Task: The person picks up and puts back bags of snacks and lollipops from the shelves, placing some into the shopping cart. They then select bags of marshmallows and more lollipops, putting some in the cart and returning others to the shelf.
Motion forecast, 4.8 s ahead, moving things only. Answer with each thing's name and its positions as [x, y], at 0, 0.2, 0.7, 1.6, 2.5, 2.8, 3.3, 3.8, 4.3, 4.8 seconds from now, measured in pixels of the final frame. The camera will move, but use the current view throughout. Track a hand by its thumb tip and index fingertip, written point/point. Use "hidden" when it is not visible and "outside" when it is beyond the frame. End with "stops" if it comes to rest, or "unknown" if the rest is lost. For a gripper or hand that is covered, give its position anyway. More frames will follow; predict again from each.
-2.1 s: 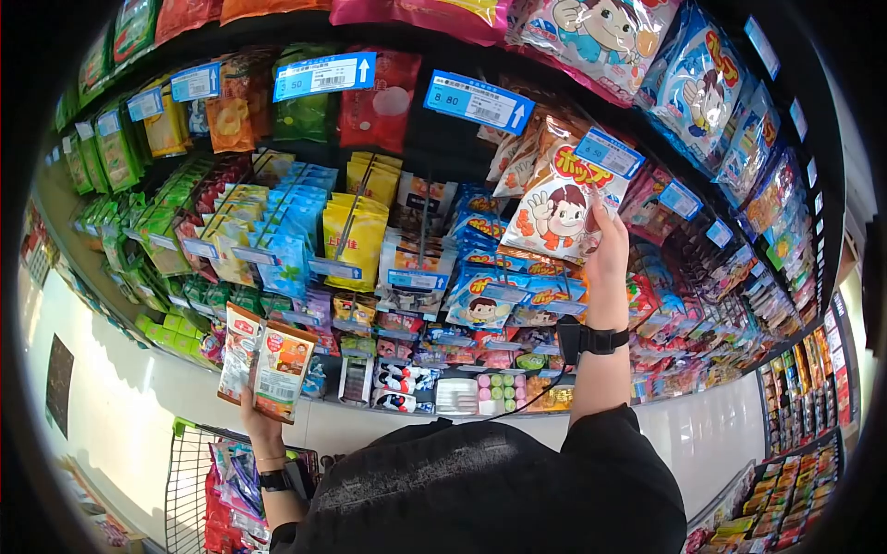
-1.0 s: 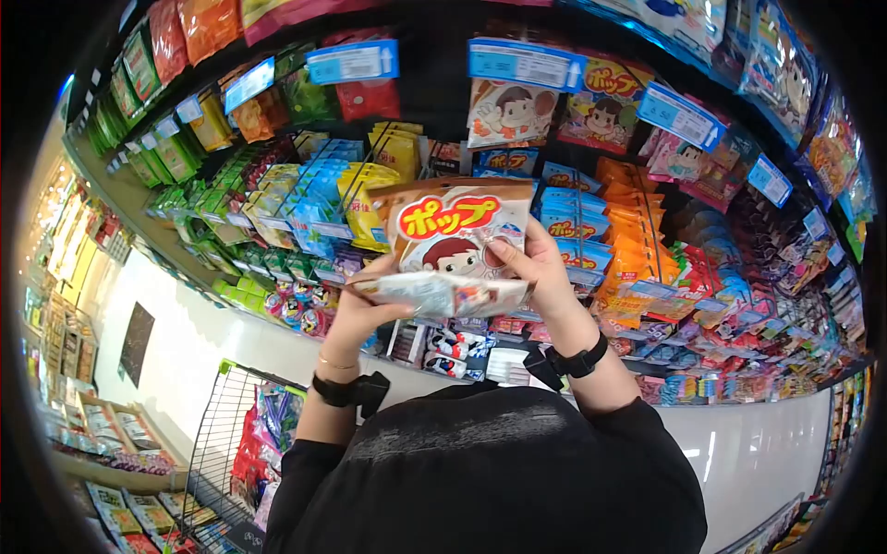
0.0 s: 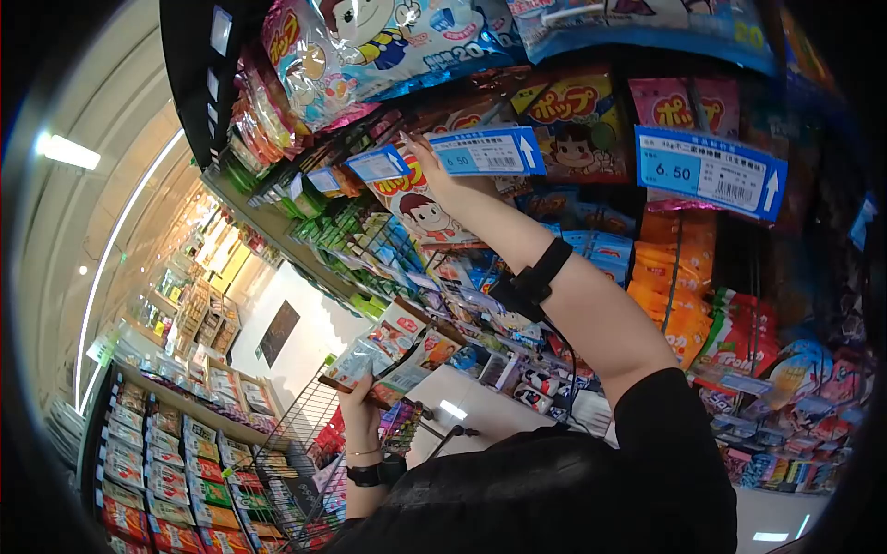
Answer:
brown and white cartoon lollipop bag: [423, 205] [426, 208] [449, 194] [456, 176] [464, 175] stops
pair of brown and white lollipop bags: [392, 353] [387, 357] [393, 335] [391, 301] [397, 280] [420, 265] [456, 254] [434, 220] [440, 215] [431, 251]
left hand: [367, 374]/[358, 356] [364, 376]/[356, 360] [365, 351]/[361, 333] [369, 302]/[379, 284] [369, 285]/[379, 264] [399, 272]/[411, 249] [398, 247]/[401, 219] [374, 183]/[385, 176] [385, 170]/[392, 159] [395, 205]/[401, 199]
right hand: [411, 148]/[420, 144] [411, 154]/[423, 146] [441, 141]/[460, 134] [486, 90]/[473, 105] [430, 218]/[449, 179] [413, 278]/[433, 254] [454, 223]/[464, 212] [418, 177]/[431, 152] [416, 155]/[425, 144] [424, 216]/[433, 208]

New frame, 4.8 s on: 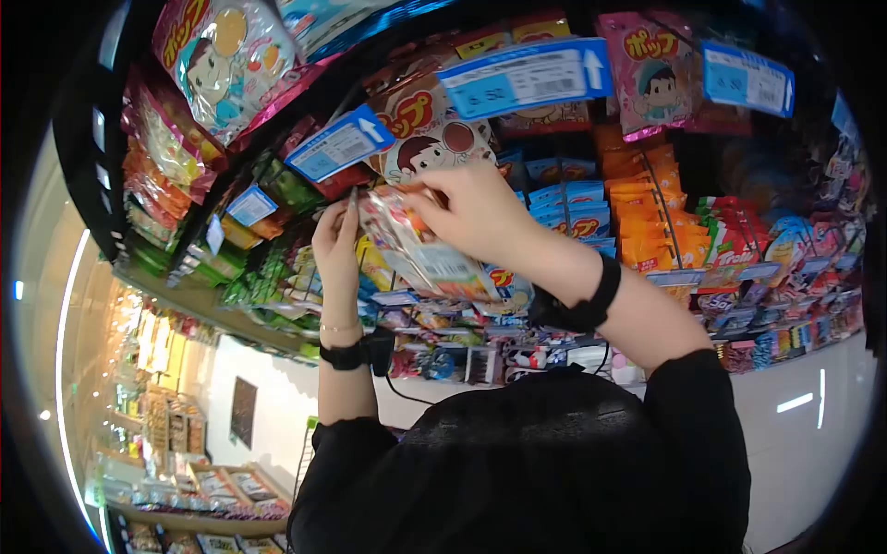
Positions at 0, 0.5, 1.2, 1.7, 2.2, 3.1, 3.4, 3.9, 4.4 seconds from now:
pair of brown and white lollipop bags: [423, 247] [319, 255] [405, 215] [411, 188] [420, 186] [401, 169] [404, 161] [415, 166] [415, 166]
left hand: [349, 211]/[353, 202] [318, 245]/[329, 222] [338, 190]/[351, 184] [349, 164]/[339, 137] [372, 165]/[345, 135] [364, 170]/[377, 119] [382, 167]/[403, 129] [405, 123]/[419, 115] [356, 136]/[380, 116]
right hand: [412, 199]/[417, 189] [335, 269]/[324, 239] [443, 146]/[447, 132] [427, 111]/[425, 91] [436, 105]/[440, 92] [422, 199]/[454, 139] [416, 243]/[449, 163] [441, 254]/[478, 185] [515, 300]/[550, 243]

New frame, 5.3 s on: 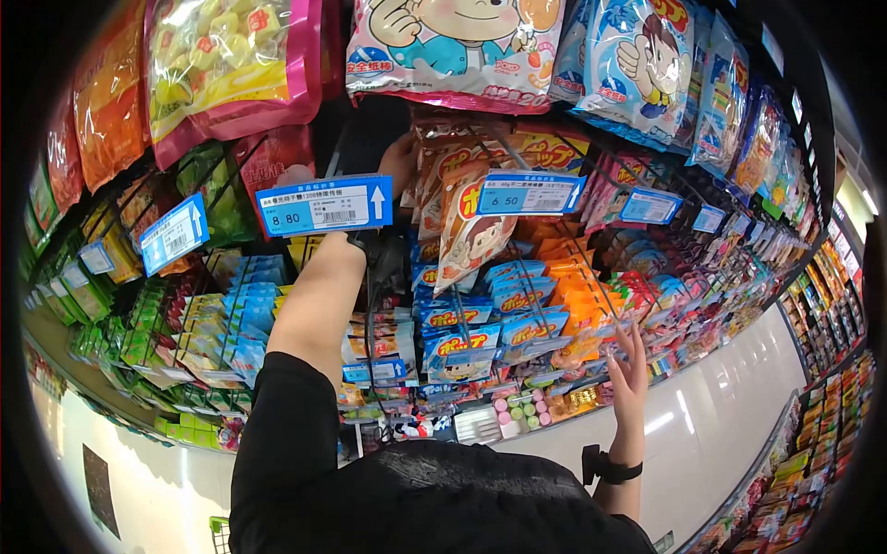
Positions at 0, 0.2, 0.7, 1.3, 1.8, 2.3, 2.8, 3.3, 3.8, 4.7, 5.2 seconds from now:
left hand: [420, 143]/[425, 134] [418, 140]/[421, 134] [408, 182]/[402, 172] outside/[405, 548] unknown
right hand: [611, 362]/[635, 324] [614, 367]/[638, 330] [646, 348]/[656, 314] [535, 420]/[517, 409] outside unknown

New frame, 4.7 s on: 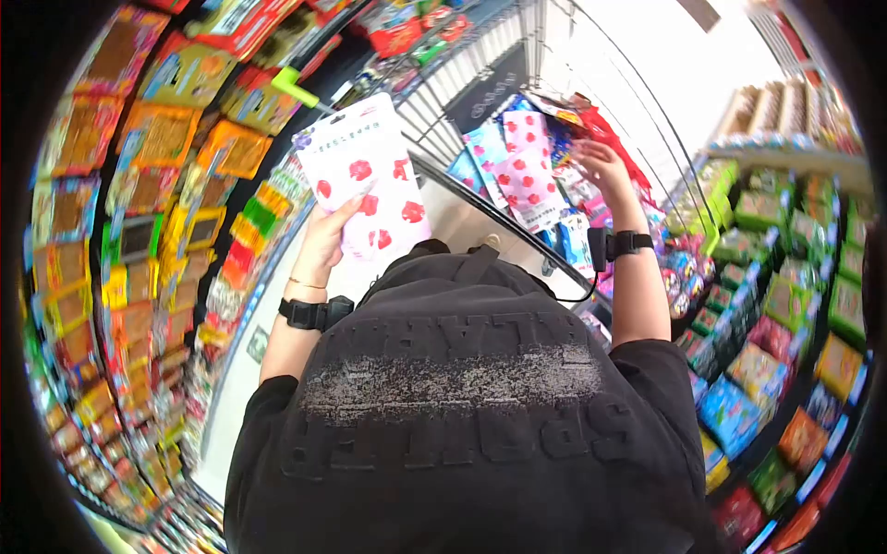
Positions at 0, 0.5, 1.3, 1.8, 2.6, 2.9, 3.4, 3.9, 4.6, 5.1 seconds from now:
pink lollipop pouch with white top: [360, 180] [349, 245] [477, 129] [474, 89] [429, 187] [442, 150] [533, 105] [524, 242] [531, 456] [524, 502]
pink lollipop pouch with white top: [529, 187] [527, 192] [591, 106] [470, 146] [400, 236] [410, 203] [469, 130] [524, 216] [545, 466] [535, 514]
pink lollipop pouch with white top: [524, 132] [524, 132] [524, 132] [524, 132] [530, 158] [547, 170] [695, 193] [615, 396] outside outside
left hand: [358, 199]/[356, 173] [359, 258]/[350, 242] [460, 138]/[465, 125] [400, 185]/[434, 145] [397, 246]/[386, 230] [399, 216]/[389, 195] [444, 130]/[455, 112] [495, 199]/[528, 194] [530, 446]/[553, 440] [539, 506]/[536, 504]
right hand: [581, 158]/[583, 143] [532, 185]/[524, 144] [629, 147]/[629, 122] [501, 173]/[508, 160] [533, 131]/[526, 111] [557, 157]/[538, 125] [684, 244]/[688, 222] [578, 426]/[589, 404] outside outside

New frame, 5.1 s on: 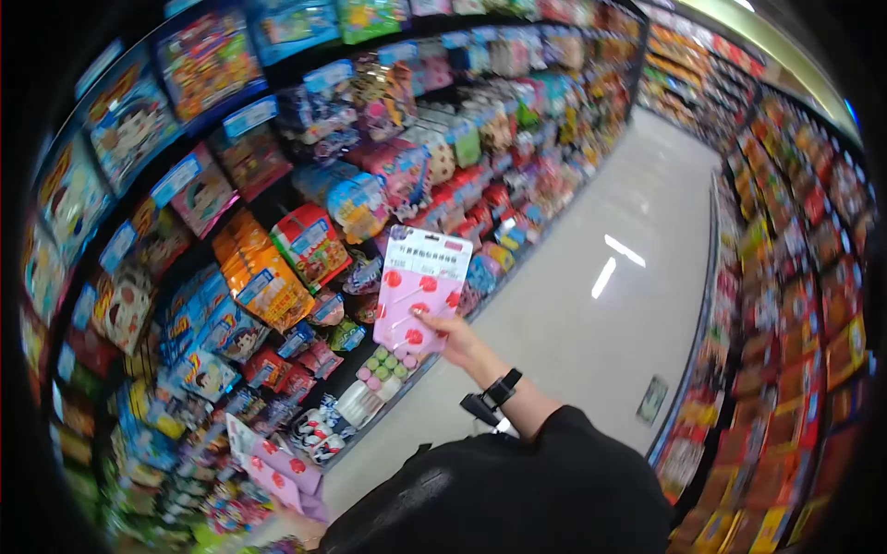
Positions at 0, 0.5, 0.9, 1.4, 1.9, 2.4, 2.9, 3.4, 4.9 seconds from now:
pink lollipop pouch with white top: [288, 464] [379, 352] [543, 220] [441, 174] [435, 162] [438, 156] [460, 122] [461, 120] [395, 190]
pink lollipop pouch with white top: [268, 471] [372, 367] [539, 262] [463, 205] [443, 179] [451, 171] [473, 128] [477, 124] [413, 205]
pink lollipop pouch with white top: [421, 289] [578, 336] [570, 235] [555, 151] [542, 102] [518, 83] [502, 80] [485, 68] [426, 74]
left hand: [268, 492]/[274, 469] [369, 388]/[371, 367] [521, 267]/[532, 258] [457, 209]/[454, 198] [448, 187]/[442, 181] [463, 172]/[438, 173] [487, 124]/[461, 130] [496, 122]/[466, 128] [433, 212]/[406, 208]
right hand: [427, 317]/[415, 304] [589, 346]/[586, 333] [594, 228]/[575, 221] [528, 158]/[514, 159] [555, 100]/[545, 98] [524, 78]/[516, 78] [510, 69]/[502, 72] [496, 55]/[487, 59] [429, 57]/[432, 53]

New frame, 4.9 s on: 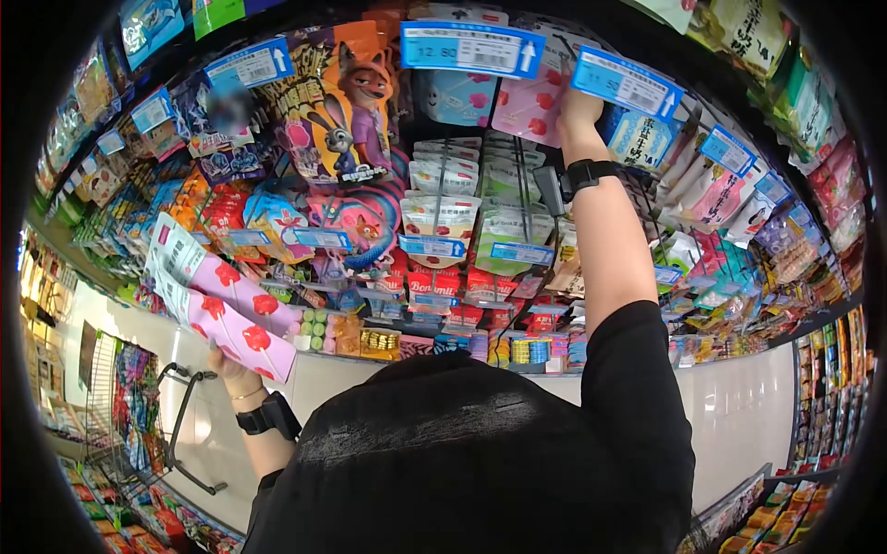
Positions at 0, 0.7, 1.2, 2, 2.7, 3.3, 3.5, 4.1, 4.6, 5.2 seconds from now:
pink lollipop pouch with white top: [229, 281] [305, 215] [493, 244] [359, 241] [347, 272] [319, 280] [308, 286] [275, 306] [407, 289] [584, 249]
pink lollipop pouch with white top: [222, 319] [283, 259] [448, 291] [396, 275] [560, 177] [571, 177] [573, 180] [546, 114] [541, 105] [541, 105]
left hand: [211, 352]/[220, 311] [259, 290]/[268, 246] [438, 321]/[459, 265] [363, 278]/[377, 253] [330, 300]/[340, 268] [308, 310]/[314, 277] [299, 315]/[303, 283] [273, 342]/[265, 304] [396, 328]/[389, 285] [501, 287]/[484, 259]
right hand: [557, 73]/[576, 69] [487, 229]/[499, 204] [471, 307]/[496, 282] [450, 245]/[445, 235] [635, 163]/[626, 148] [633, 161]/[622, 150] [635, 162]/[627, 150] [591, 90]/[586, 91] [581, 172]/[598, 154] [605, 224]/[588, 219]

